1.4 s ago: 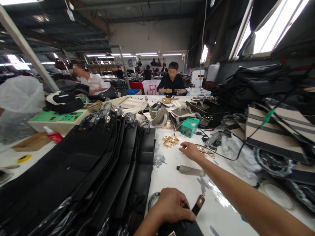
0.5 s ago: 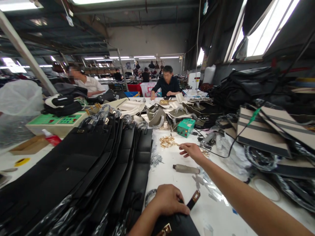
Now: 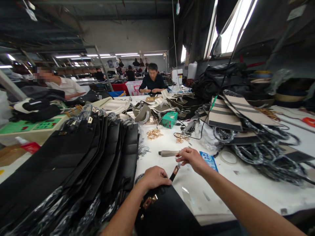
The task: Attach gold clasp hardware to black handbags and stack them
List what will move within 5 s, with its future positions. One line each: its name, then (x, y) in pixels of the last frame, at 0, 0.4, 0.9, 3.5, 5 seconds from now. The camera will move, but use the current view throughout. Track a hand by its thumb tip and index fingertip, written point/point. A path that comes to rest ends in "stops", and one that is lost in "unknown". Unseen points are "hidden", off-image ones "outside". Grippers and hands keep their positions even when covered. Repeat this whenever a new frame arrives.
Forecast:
black handbag with gold clasp: (166, 213) (163, 196) (162, 191) (162, 210) (163, 216)
small gold clasp piece: (177, 155) hidden hidden hidden (171, 187)
left hand: (172, 184)/(168, 181) (171, 187)/(166, 182) (171, 187)/(166, 181) (174, 191)/(168, 186) (172, 183)/(169, 182)
right hand: (179, 153)/(181, 156) (177, 162)/(180, 162) (178, 164)/(180, 165) (183, 163)/(179, 163) (172, 187)/(174, 188)

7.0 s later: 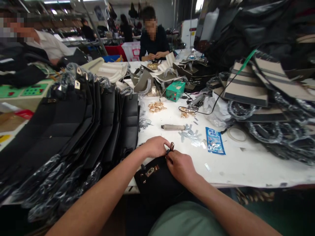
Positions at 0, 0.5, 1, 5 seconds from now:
black handbag with gold clasp: (158, 184) (166, 188) (186, 203) hidden
small gold clasp piece: (167, 156) (175, 164) hidden hidden
left hand: (164, 155)/(173, 153) (171, 161)/(177, 149) (189, 160)/(199, 143) unknown
right hand: (169, 158)/(169, 161) (179, 166)/(181, 161) (194, 178)/(190, 175) unknown

